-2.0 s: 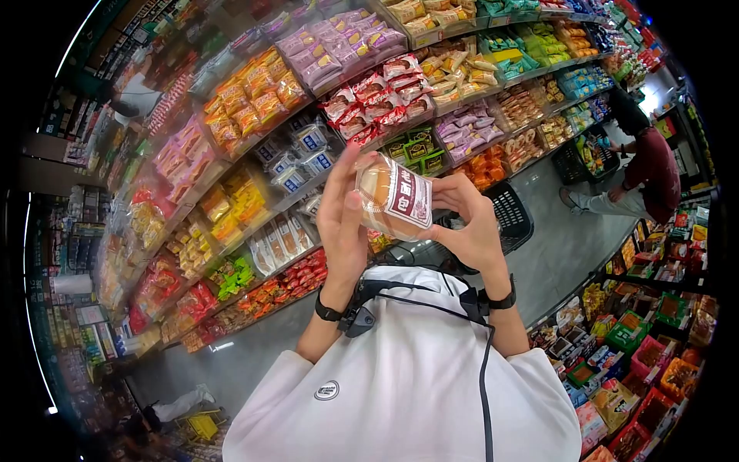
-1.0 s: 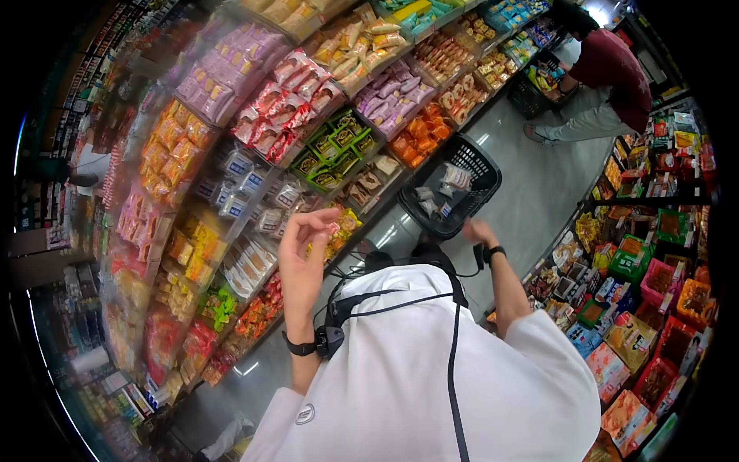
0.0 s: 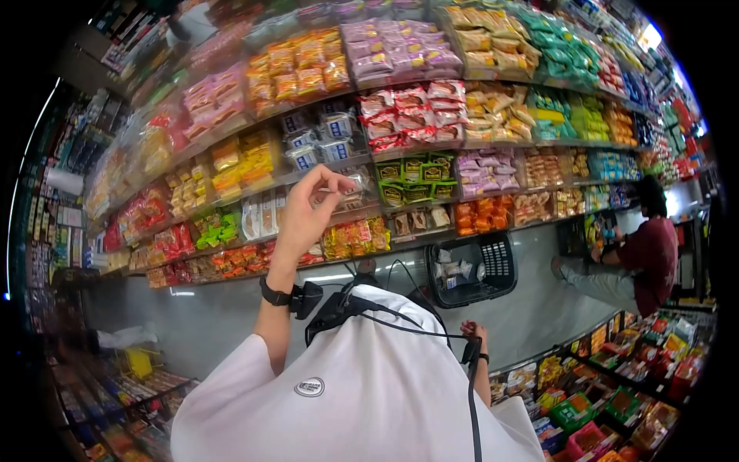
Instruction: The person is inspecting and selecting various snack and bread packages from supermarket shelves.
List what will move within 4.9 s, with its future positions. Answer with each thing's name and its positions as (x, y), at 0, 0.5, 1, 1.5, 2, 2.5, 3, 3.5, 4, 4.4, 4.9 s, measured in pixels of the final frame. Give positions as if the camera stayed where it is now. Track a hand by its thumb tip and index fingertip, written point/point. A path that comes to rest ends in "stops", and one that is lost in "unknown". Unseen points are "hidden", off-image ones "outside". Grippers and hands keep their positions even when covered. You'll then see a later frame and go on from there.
bread pack with blue label: (304, 157) (304, 157) (304, 157) (304, 157) (304, 143) (306, 142) (286, 154) (410, 200) (476, 286) (491, 273) (493, 274)
left hand: (338, 192)/(331, 192) (302, 154)/(302, 147) (331, 126)/(322, 112) (330, 120)/(322, 119) (311, 146)/(305, 139) (304, 155)/(302, 141) (281, 161)/(274, 147) (403, 193)/(411, 166) (484, 263)/(492, 244) (472, 301)/(476, 229) (455, 304)/(474, 240)
right hand: (474, 320)/(467, 320) (452, 331)/(446, 332) (432, 349)/(427, 348) (426, 349)/(421, 348) (417, 345)/(414, 344) (417, 336)/(412, 335) (459, 314)/(454, 313) (512, 288)/(514, 281) (491, 337)/(525, 244) (508, 299)/(522, 248) (510, 303)/(528, 252)

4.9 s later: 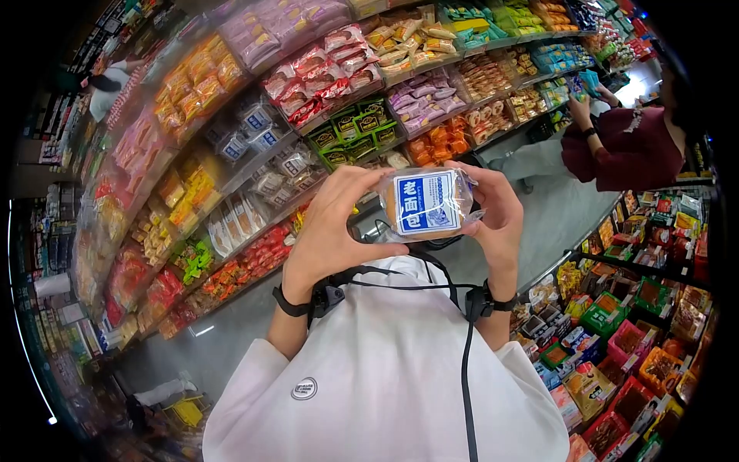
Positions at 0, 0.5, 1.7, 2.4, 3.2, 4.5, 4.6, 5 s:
bread pack with blue label: (427, 203) (419, 213) (353, 206) (235, 167) (233, 148) stops
left hand: (399, 251)/(390, 174) (382, 247)/(372, 189) (316, 250)/(300, 174) (226, 180)/(204, 168) (338, 182)/(347, 170) (293, 195)/(290, 195) (295, 194)/(292, 194) (294, 181)/(285, 167)
right hand: (456, 231)/(463, 164) (437, 241)/(448, 163) (345, 242)/(345, 175) (482, 264)/(478, 265) (443, 297)/(436, 302) (435, 294)/(429, 300) (433, 294)/(427, 299) (427, 296)/(420, 301)

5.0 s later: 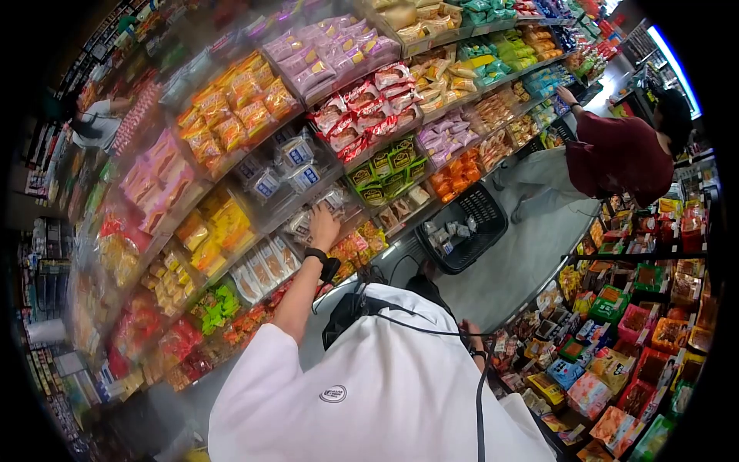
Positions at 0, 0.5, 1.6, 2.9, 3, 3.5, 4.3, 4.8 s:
bread pack with dark red label: hidden (329, 208) (347, 204) (493, 227) stops
left hand: (335, 219)/(324, 205) (338, 213)/(318, 199) (355, 218)/(337, 204) (482, 268)/(474, 205) (483, 266)/(475, 204) (482, 265)/(481, 202) (479, 264)/(479, 198) (486, 266)/(488, 202)
right hand: (464, 317)/(458, 323) (465, 336)/(460, 342) (511, 252)/(508, 259) (526, 240)/(518, 240) (524, 237)/(516, 240) (518, 235)/(513, 232) (509, 251)/(509, 240) (491, 250)/(496, 218)

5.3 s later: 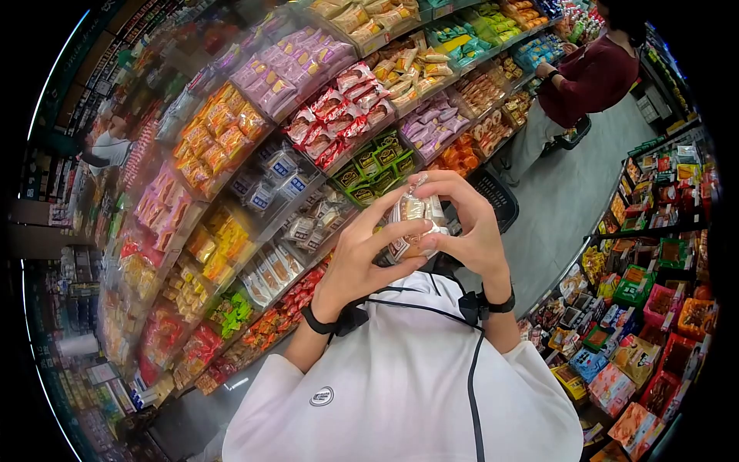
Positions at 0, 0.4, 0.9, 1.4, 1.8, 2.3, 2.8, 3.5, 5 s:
bread pack with dark red label: (415, 224) (419, 237) (419, 243) (410, 230) (422, 223) (454, 205) (446, 211) (436, 213) (434, 216)
left hand: (419, 258)/(424, 222) (422, 266)/(435, 235) (423, 269)/(436, 234) (420, 253)/(427, 220) (431, 256)/(433, 198) (425, 274)/(392, 176) (418, 269)/(399, 192) (405, 266)/(386, 249) (396, 247)/(378, 196)
right hand: (416, 239)/(418, 195) (431, 204)/(431, 188) (436, 211)/(435, 189) (428, 242)/(426, 195) (436, 237)/(441, 192) (485, 229)/(498, 185) (472, 241)/(487, 190) (463, 247)/(481, 193) (459, 258)/(475, 199)

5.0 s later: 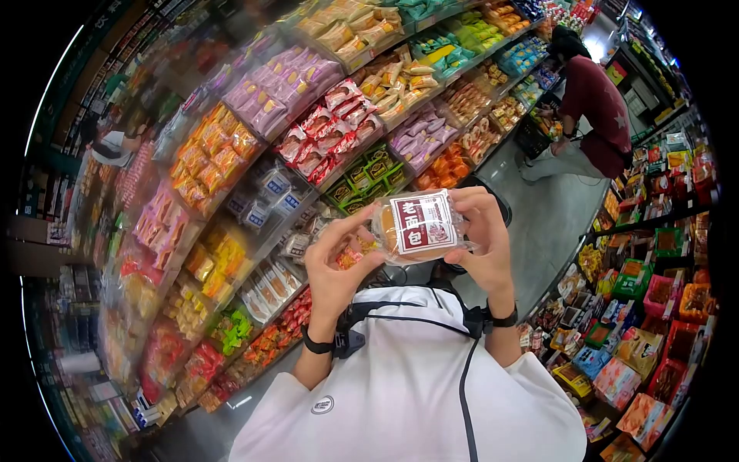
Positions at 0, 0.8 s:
left hand: (385, 256)/(366, 208) (389, 259)/(379, 216)

